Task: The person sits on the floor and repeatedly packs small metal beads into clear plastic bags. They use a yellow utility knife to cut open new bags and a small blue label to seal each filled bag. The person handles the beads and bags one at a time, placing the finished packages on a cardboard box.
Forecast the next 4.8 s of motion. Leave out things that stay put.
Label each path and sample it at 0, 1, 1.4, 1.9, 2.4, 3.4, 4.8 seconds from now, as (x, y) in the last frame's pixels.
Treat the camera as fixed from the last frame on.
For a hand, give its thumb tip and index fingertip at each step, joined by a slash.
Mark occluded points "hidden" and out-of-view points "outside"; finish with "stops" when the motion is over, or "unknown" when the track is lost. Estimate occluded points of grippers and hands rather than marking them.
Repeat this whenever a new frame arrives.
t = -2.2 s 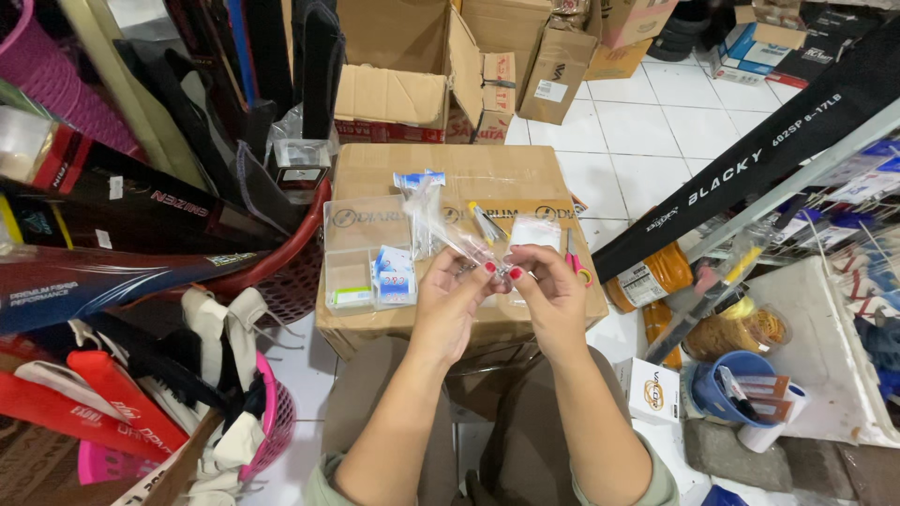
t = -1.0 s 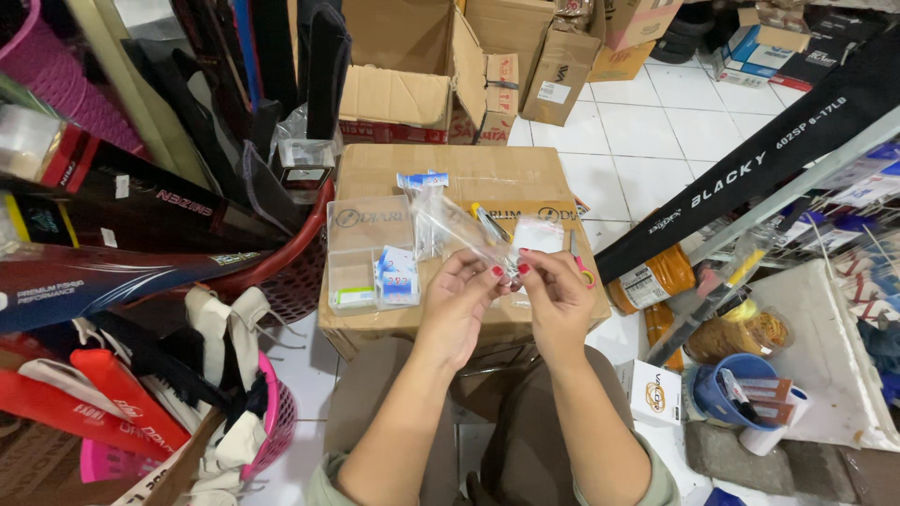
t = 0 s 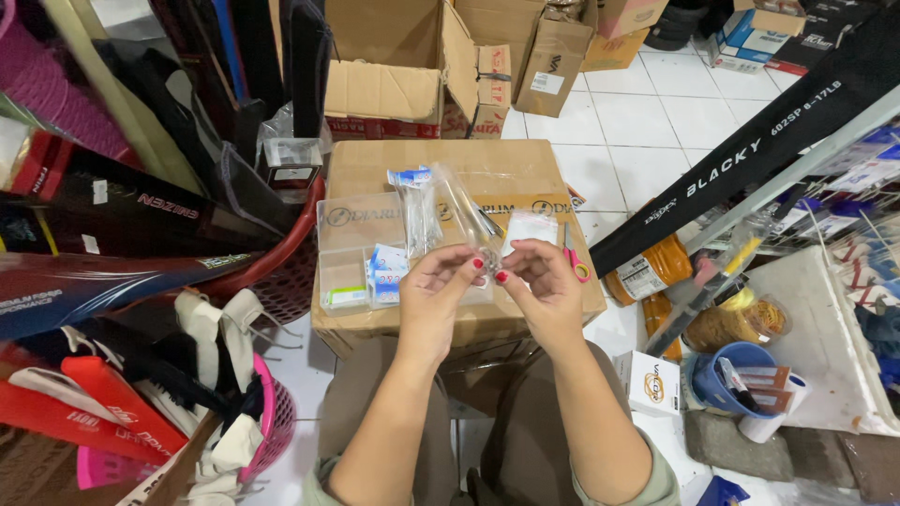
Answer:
clear plastic bag with metal beads: (464, 222) (468, 282) (402, 287) (329, 295) (387, 299) (468, 313) (465, 303)
small blue label: hidden hidden hidden (382, 263) (445, 253) (496, 257) (480, 263)
left hand: (477, 263)/(472, 244) (462, 274)/(460, 261) (390, 266)/(385, 260) (311, 269)/(306, 266) (381, 274)/(376, 268) (484, 291)/(473, 254) (477, 280)/(467, 268)
right hand: (503, 274)/(517, 243) (474, 280)/(476, 275) (443, 254)/(439, 238) (391, 271)/(390, 263) (449, 257)/(445, 233) (486, 270)/(489, 234) (479, 266)/(471, 249)

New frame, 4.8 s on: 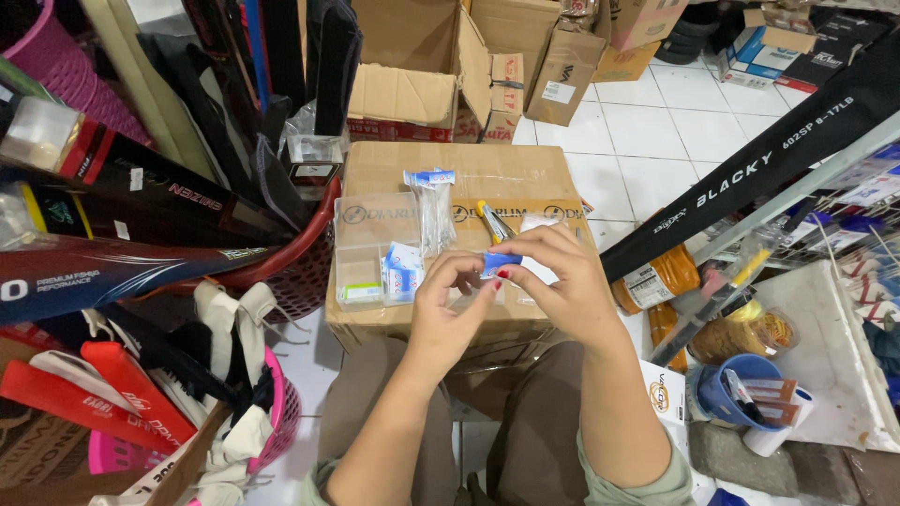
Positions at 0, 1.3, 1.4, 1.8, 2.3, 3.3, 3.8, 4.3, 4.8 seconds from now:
clear plastic bag with metal beads: (485, 302) (491, 292) (491, 292) (498, 292) (495, 292) (461, 282) (462, 281) (493, 275) (517, 285)
small blue label: (501, 263) (498, 265) (497, 265) (504, 264) (499, 263) (468, 249) (467, 252) (520, 270) (536, 274)
yellow stapler: (492, 221) (492, 221) (492, 221) (492, 221) (492, 221) (492, 221) (498, 202) (547, 225) (557, 244)
left hand: (497, 280)/(488, 268) (496, 283)/(476, 265) (496, 283)/(478, 266) (504, 289)/(491, 263) (499, 281)/(490, 266) (450, 254)/(447, 253) (449, 260)/(447, 255) (494, 280)/(497, 277) (502, 280)/(507, 278)
right hand: (500, 266)/(493, 249) (505, 265)/(497, 259) (506, 267)/(499, 263) (510, 267)/(504, 263) (504, 269)/(499, 262) (505, 227)/(513, 213) (497, 213)/(504, 214) (537, 207)/(538, 216) (556, 211)/(525, 247)

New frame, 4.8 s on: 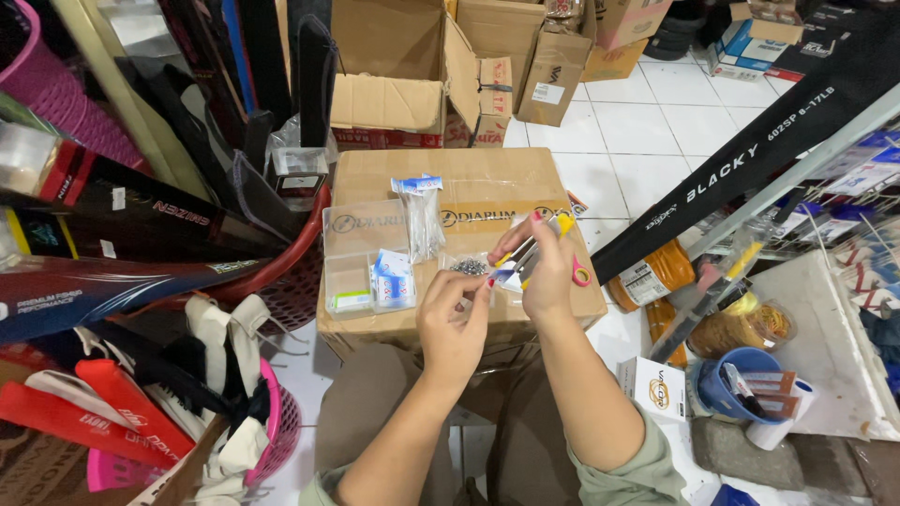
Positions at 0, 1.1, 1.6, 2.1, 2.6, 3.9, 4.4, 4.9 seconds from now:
clear plastic bag with metal beads: (489, 290) (494, 293) (459, 280) (439, 249) (411, 223) (420, 216) stops
small blue label: (505, 278) (509, 281) (456, 254) (437, 204) (405, 182) (416, 183) stops
yellow stapler: (534, 246) (538, 253) (508, 248) (473, 212) (429, 168) (476, 219) stops
clear plastic bag: hidden hidden hidden hidden hidden (531, 259) (480, 262) (461, 249)
left hand: (486, 284)/(490, 282) (505, 289)/(510, 290) (455, 268)/(448, 257) (390, 257)/(359, 234) (333, 256)/(319, 246) (441, 249)/(434, 237) (498, 276)/(473, 244) (442, 253)/(444, 246)
right hand: (535, 214)/(508, 250) (527, 220)/(521, 267) (464, 259)/(468, 250) (448, 211)/(454, 199) (415, 185)/(433, 153) (530, 254)/(527, 245) (488, 271)/(483, 259) (469, 276)/(503, 237)

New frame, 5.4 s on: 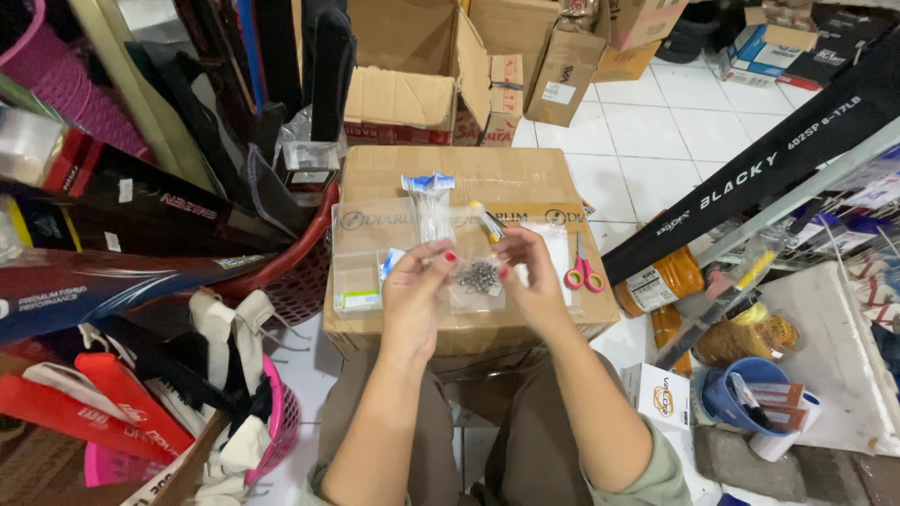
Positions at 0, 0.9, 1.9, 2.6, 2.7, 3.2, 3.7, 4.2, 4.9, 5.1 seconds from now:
clear plastic bag: (464, 256) (410, 255) (401, 261) (398, 263) (398, 263) (399, 263) (399, 262) (399, 259) (464, 276) (484, 281)
left hand: (451, 256)/(444, 242) (420, 244)/(410, 247) (413, 243)/(399, 245) (410, 244)/(397, 246) (409, 244)/(398, 246) (411, 244)/(399, 246) (410, 244)/(398, 246) (418, 245)/(404, 247) (474, 264)/(454, 255) (498, 289)/(478, 270)
right hand: (497, 267)/(507, 228) (481, 277)/(478, 273) (487, 283)/(480, 275) (479, 296)/(476, 287) (478, 298)/(477, 291) (475, 298)/(473, 291) (478, 285)/(472, 278) (467, 298)/(466, 292) (477, 242)/(477, 229) (480, 249)/(478, 241)

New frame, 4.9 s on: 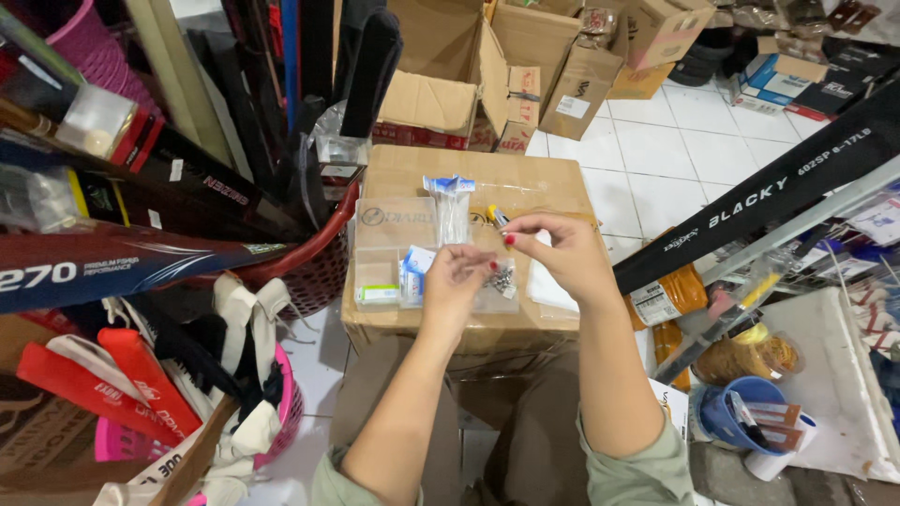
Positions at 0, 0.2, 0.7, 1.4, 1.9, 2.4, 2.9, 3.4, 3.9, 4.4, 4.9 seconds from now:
clear plastic bag: (485, 274) (506, 280) (508, 288) (478, 271) (466, 275) (510, 263) (495, 248) (521, 263) (523, 259) (503, 262) (498, 268)
left hand: (496, 263)/(477, 253) (520, 289)/(500, 269) (529, 292)/(515, 268) (427, 248)/(436, 226) (411, 253)/(414, 239) (496, 258)/(498, 242) (489, 251)/(500, 225) (524, 270)/(516, 254) (522, 267)/(512, 246) (506, 258)/(502, 239) (483, 248)/(485, 220)
right hand: (505, 241)/(505, 229) (508, 248)/(506, 239) (515, 260)/(507, 256) (511, 273)/(514, 256) (503, 306)/(505, 260) (532, 273)/(536, 254) (546, 263)/(548, 247) (545, 259)/(546, 242) (547, 258)/(542, 241) (535, 268)/(529, 255) (535, 270)/(531, 257)

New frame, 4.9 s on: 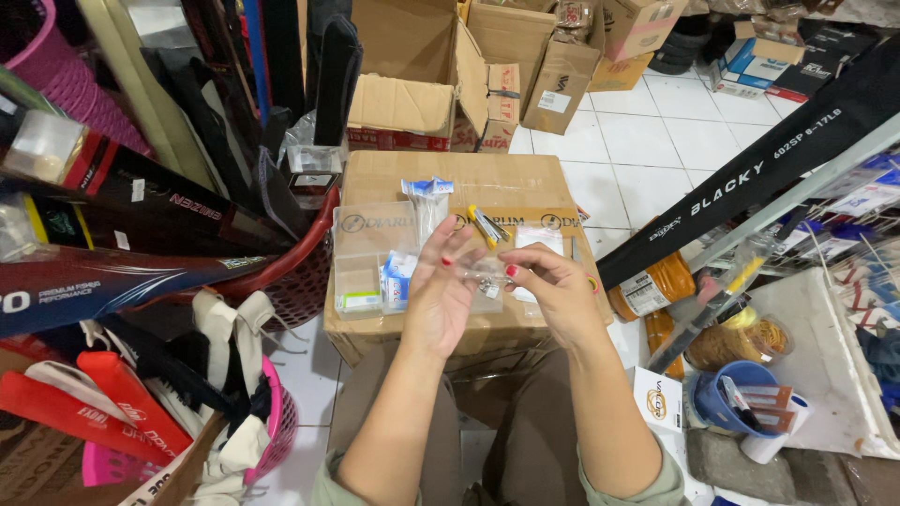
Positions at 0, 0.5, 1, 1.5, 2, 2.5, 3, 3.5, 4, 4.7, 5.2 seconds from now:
clear plastic bag: (471, 268) (471, 251) (461, 239) (457, 229) (501, 243) (528, 263) (510, 282) (507, 286) (508, 286) (454, 247) (465, 237)
left hand: (453, 249)/(455, 221) (480, 264)/(477, 242) (486, 262)/(478, 252) (481, 259)/(472, 242) (498, 268)/(493, 258) (516, 294)/(512, 274) (502, 272)/(504, 260) (501, 277)/(497, 267) (502, 272)/(499, 265) (439, 250)/(436, 250) (494, 273)/(483, 260)
right hand: (509, 268)/(505, 255) (516, 259)/(515, 236) (512, 266)/(507, 249) (507, 265)/(504, 242) (524, 267)/(526, 230) (525, 257)/(530, 249) (503, 276)/(504, 271) (499, 283)/(503, 277) (502, 286)/(503, 267) (497, 294)/(489, 264) (501, 282)/(505, 246)

